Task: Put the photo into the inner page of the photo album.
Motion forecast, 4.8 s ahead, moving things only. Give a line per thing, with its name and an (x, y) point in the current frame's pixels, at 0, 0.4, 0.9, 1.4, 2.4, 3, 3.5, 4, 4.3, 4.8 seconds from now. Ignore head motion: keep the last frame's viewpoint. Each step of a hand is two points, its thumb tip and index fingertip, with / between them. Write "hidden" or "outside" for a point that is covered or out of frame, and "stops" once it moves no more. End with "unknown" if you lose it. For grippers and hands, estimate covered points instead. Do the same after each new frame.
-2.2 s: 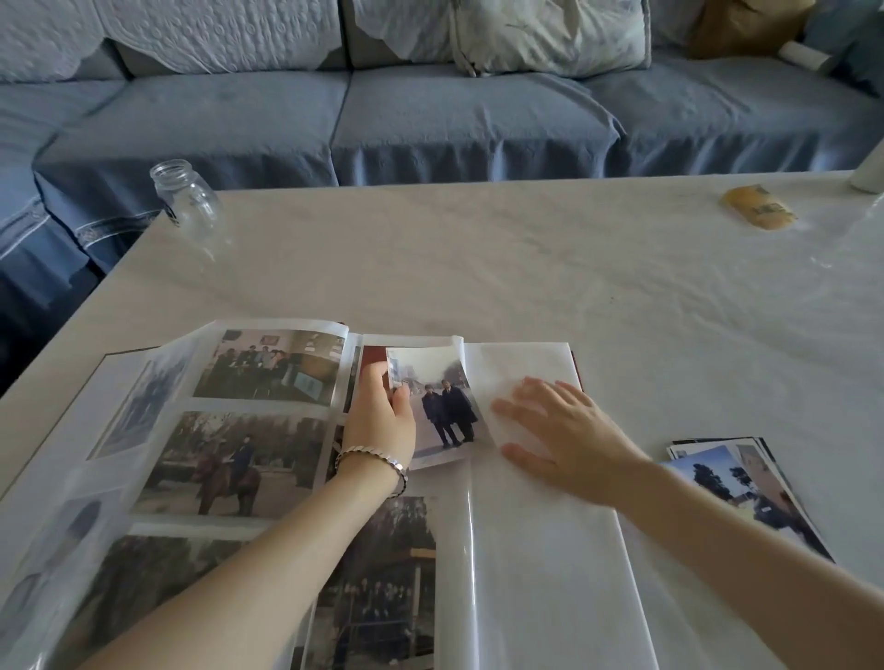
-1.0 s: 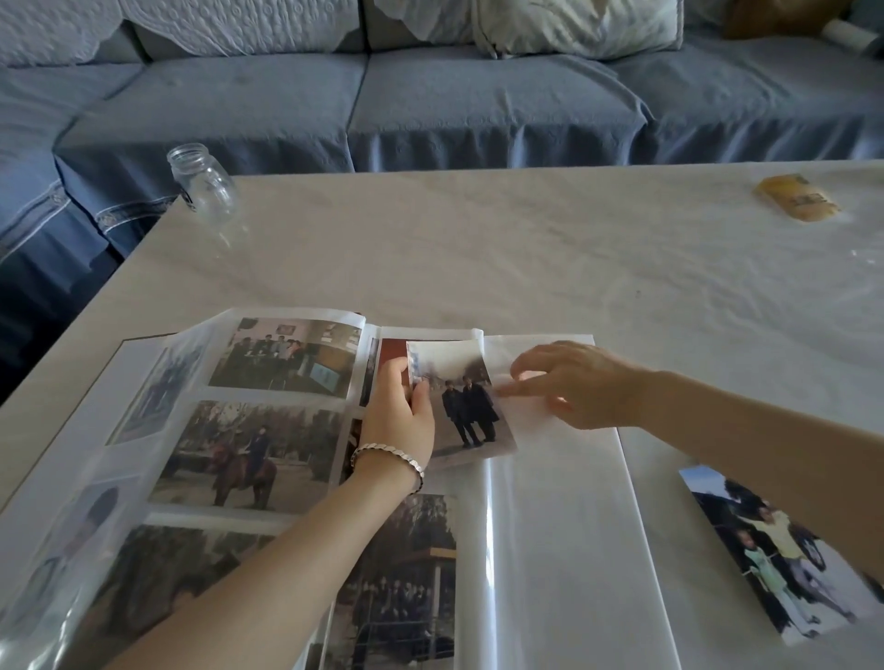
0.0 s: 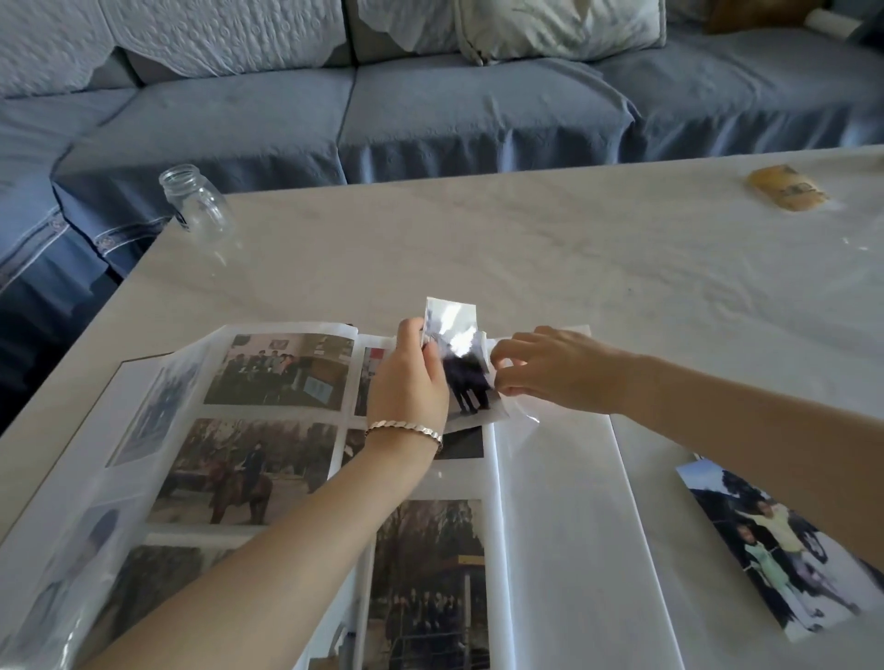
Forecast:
photo of people in dark coats: (467, 370) (483, 393) (483, 393) (482, 403) (478, 390) (488, 400) (484, 401) (482, 399) (492, 397) (518, 403)
left hand: (423, 335)/(420, 322) (449, 359)/(448, 367) (452, 361)/(452, 380) (442, 366)/(436, 384) (441, 351)/(436, 367) (450, 366)/(446, 387) (449, 365)/(446, 380) (448, 359)/(444, 370) (468, 350)/(459, 375) (490, 376)/(482, 386)
right hand: (514, 393)/(510, 390) (514, 391)/(511, 386) (525, 395)/(510, 388) (539, 372)/(510, 379) (518, 408)/(506, 405) (537, 376)/(511, 397) (544, 375)/(525, 390) (519, 334)/(499, 350) (538, 344)/(514, 332) (593, 460)/(609, 413)

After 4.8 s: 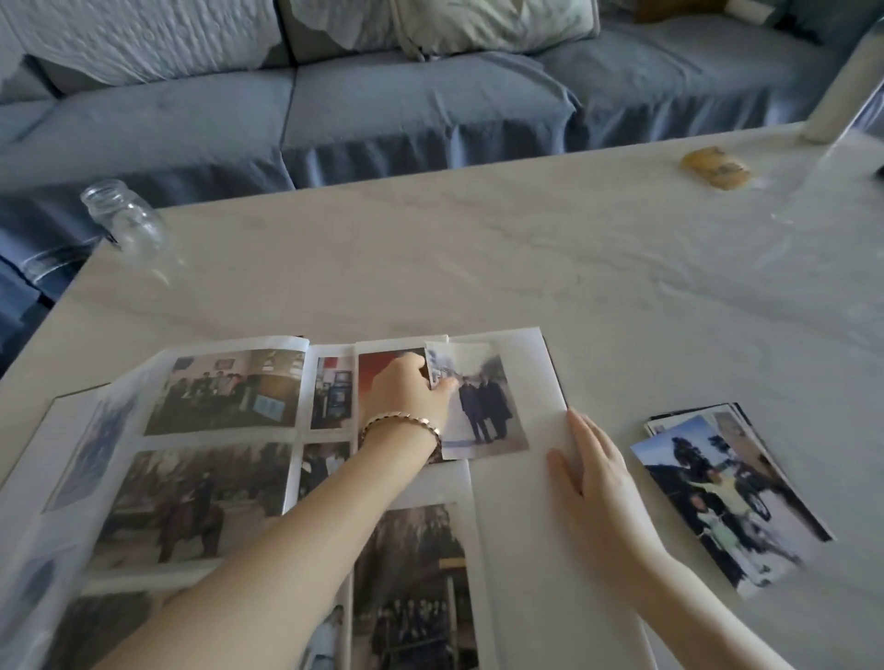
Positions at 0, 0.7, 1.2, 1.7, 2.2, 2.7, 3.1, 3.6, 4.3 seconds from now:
photo of people in dark coats: (477, 399) (518, 396) stops
photo of two children: (718, 503) (718, 503) (718, 503) (718, 503) (718, 503) (709, 489) (703, 461) (414, 516) (392, 578)
left hand: (447, 376)/(438, 386) (493, 381)/(486, 389) (501, 399)/(449, 348) (503, 395)/(465, 344) (513, 400)/(531, 363) (499, 463)/(501, 408) (456, 507)/(478, 516) (446, 483)/(448, 499) (413, 518)/(372, 537)
right hand: (553, 448)/(566, 400) (559, 447)/(564, 397) (560, 447)/(565, 399) (560, 443)/(564, 402) (555, 449)/(563, 400) (657, 488)/(696, 432) (741, 479)/(756, 516) (423, 565)/(412, 542) (513, 596)/(550, 486)

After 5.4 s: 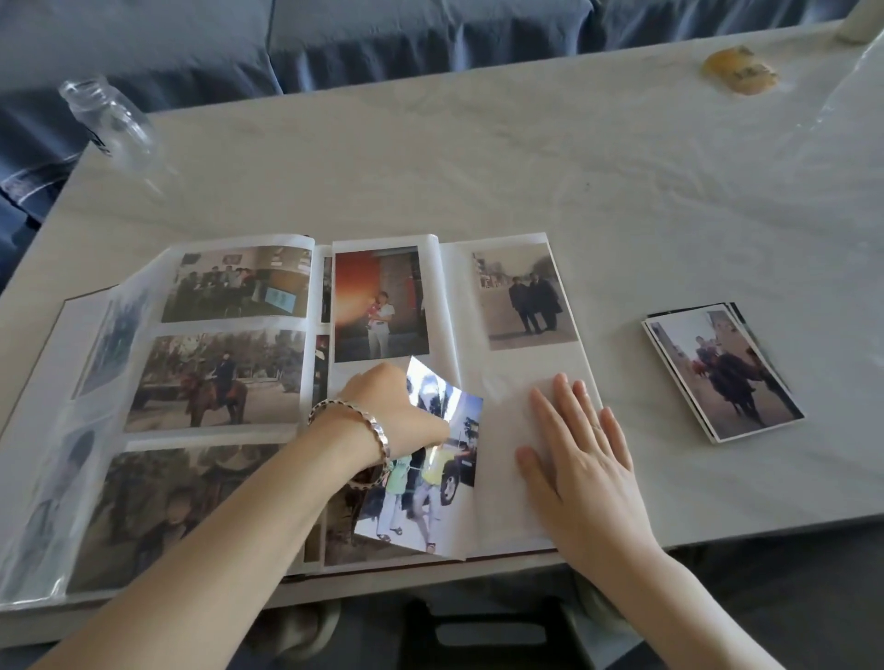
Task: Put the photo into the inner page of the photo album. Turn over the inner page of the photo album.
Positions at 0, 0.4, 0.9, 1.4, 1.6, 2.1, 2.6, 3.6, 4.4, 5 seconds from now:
photo of two children: (425, 459) (438, 457) (459, 447) (482, 447) (489, 449) (524, 455) (544, 451) (564, 458) hidden hidden
photo of riders on a dark animal: (724, 372) (724, 372) (724, 372) (724, 372) (724, 372) (724, 372) (724, 372) (724, 372) (724, 372) (703, 353)
left hand: (425, 429)/(408, 419) (450, 423)/(430, 420) (457, 369)/(446, 359) (461, 382)/(447, 375) (442, 390)/(428, 419) (486, 401)/(482, 365) (502, 407)/(492, 367) (513, 430)/(516, 376) (404, 332)/(363, 325) (452, 357)/(451, 311)
right hand: (529, 445)/(530, 369) (531, 445)/(530, 372) (520, 449)/(523, 382) (535, 462)/(527, 408) (554, 454)/(545, 406) (589, 440)/(572, 391) (592, 443)/(575, 398) (613, 428)/(603, 390) (421, 471)/(397, 419) (676, 387)/(719, 331)

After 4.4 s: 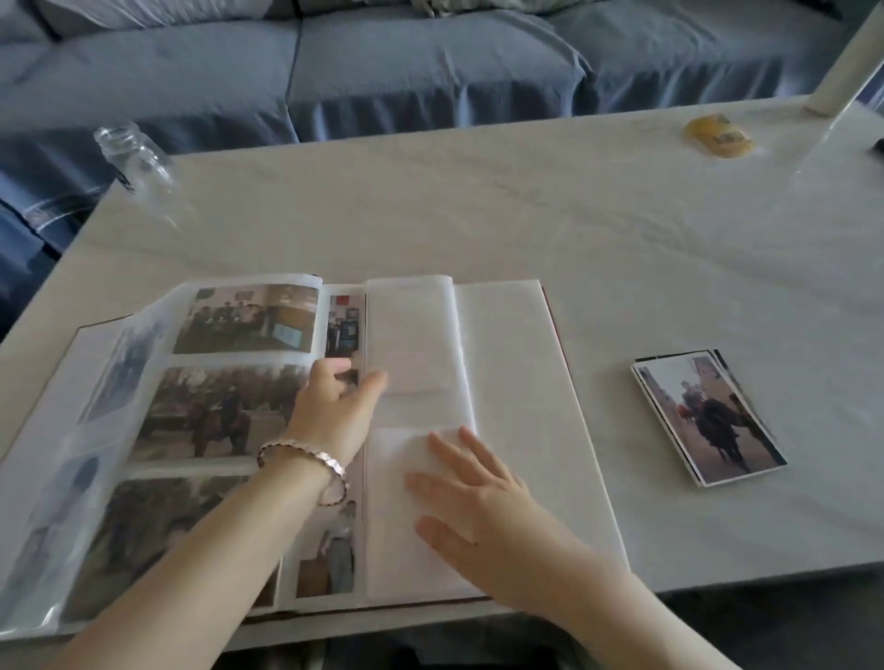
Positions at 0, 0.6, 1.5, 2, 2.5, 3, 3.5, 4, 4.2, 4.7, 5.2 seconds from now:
photo of riders on a dark animal: (711, 417) (686, 397) (554, 381) (488, 396) (527, 291) (511, 282) (476, 329) (476, 337) (455, 336) (430, 333) (419, 335)
photo album with plastic sleeve pages: (304, 449) (305, 442) (308, 442) (308, 442) (308, 442) (307, 430) (308, 432) (308, 434) (309, 435) (312, 444) (301, 449)
left hand: (401, 370)/(362, 362) (446, 395)/(446, 351) (522, 357)/(534, 384) (480, 380)/(462, 370) (448, 332)/(405, 288) (429, 330)/(400, 285) (428, 330)/(393, 281) (426, 330)/(398, 285) (428, 330)/(399, 287) (403, 355)/(345, 316) (394, 369)/(346, 336)
right hand: (412, 508)/(391, 455) (660, 430)/(701, 377) (575, 400)/(561, 400) (509, 399)/(519, 356) (558, 308)/(549, 313) (543, 300)/(534, 303) (510, 336)/(501, 356) (499, 342)/(501, 321) (484, 335)/(479, 311) (469, 334)/(462, 336) (467, 336)/(450, 339)

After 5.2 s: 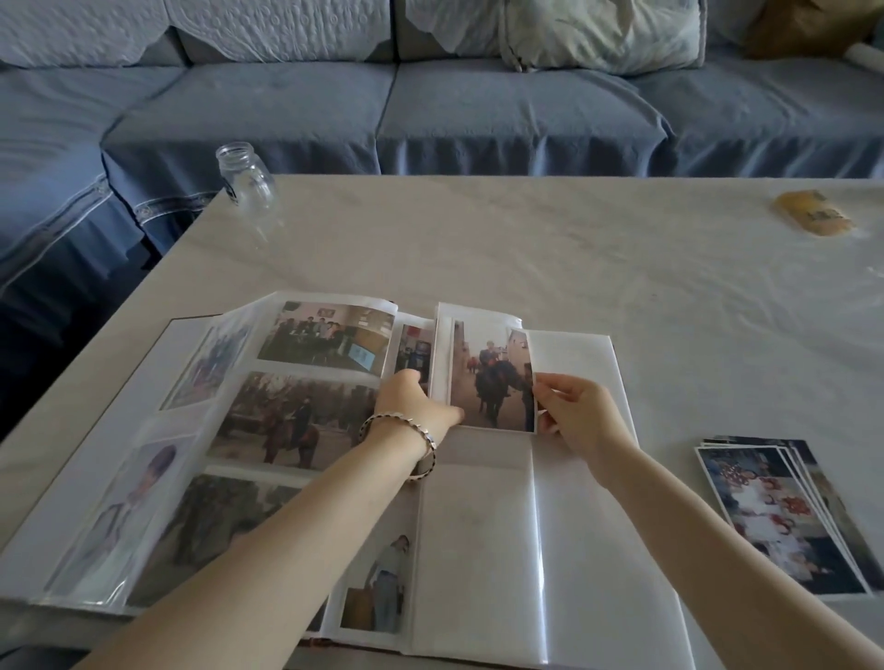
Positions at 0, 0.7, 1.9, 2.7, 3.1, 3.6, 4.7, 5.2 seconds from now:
white-bordered family group photo: (780, 518) (780, 518) (780, 518) (756, 487) (777, 500) (382, 353) (164, 347) (163, 336)
photo album with plastic sleeve pages: (359, 470) (358, 469) (369, 472) (379, 464) (378, 462) (380, 468) (368, 453) (353, 454)
left hand: (461, 406)/(416, 365) (463, 415)/(428, 364) (551, 402)/(531, 345) (539, 401)/(546, 425) (469, 415)/(472, 407) (156, 394)/(160, 399) (144, 362)/(140, 364) (132, 352)/(130, 354)
right hand: (535, 384)/(519, 384) (503, 373)/(519, 374) (583, 360)/(564, 374) (705, 496)/(766, 469) (785, 487)/(770, 470) (457, 364)/(443, 347) (286, 432)/(306, 375) (243, 465)/(294, 374)

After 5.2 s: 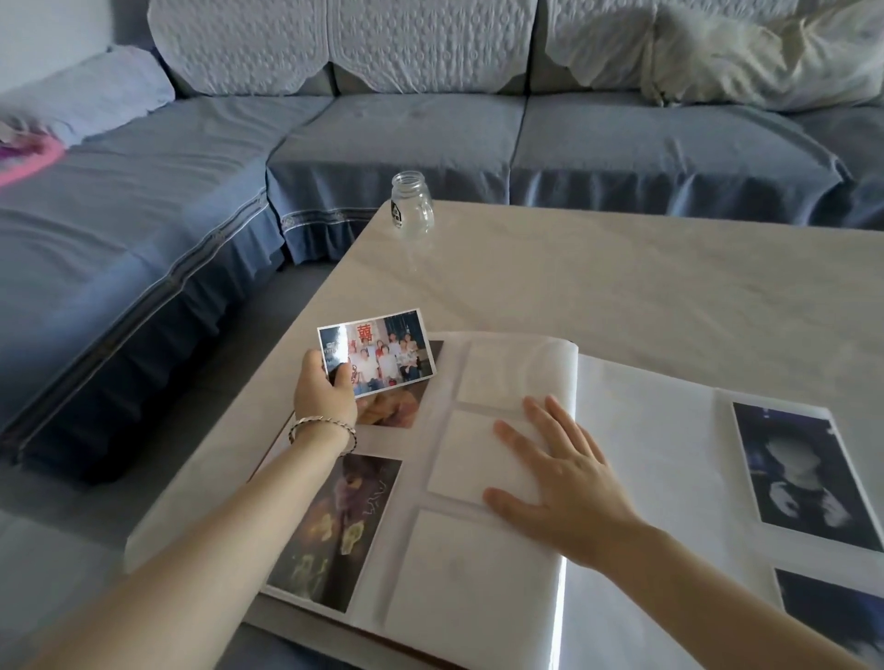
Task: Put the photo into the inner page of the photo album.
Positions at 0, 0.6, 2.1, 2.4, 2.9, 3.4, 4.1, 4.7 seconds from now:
white-bordered family group photo: (377, 354) (388, 351) (504, 358) (509, 349) (530, 355) (539, 355) (540, 361) (545, 365)
left hand: (340, 362)/(336, 364) (359, 358)/(354, 353) (479, 341)/(453, 339) (484, 331)/(466, 317) (483, 322)/(476, 321) (499, 333)/(472, 302) (477, 339)/(470, 312) (484, 328)/(475, 302)
right hand: (487, 502)/(492, 407) (494, 490)/(491, 406) (496, 486)/(544, 383) (498, 484)/(544, 381) (482, 482)/(546, 382) (500, 488)/(555, 393) (528, 458)/(561, 388) (550, 446)/(568, 391)

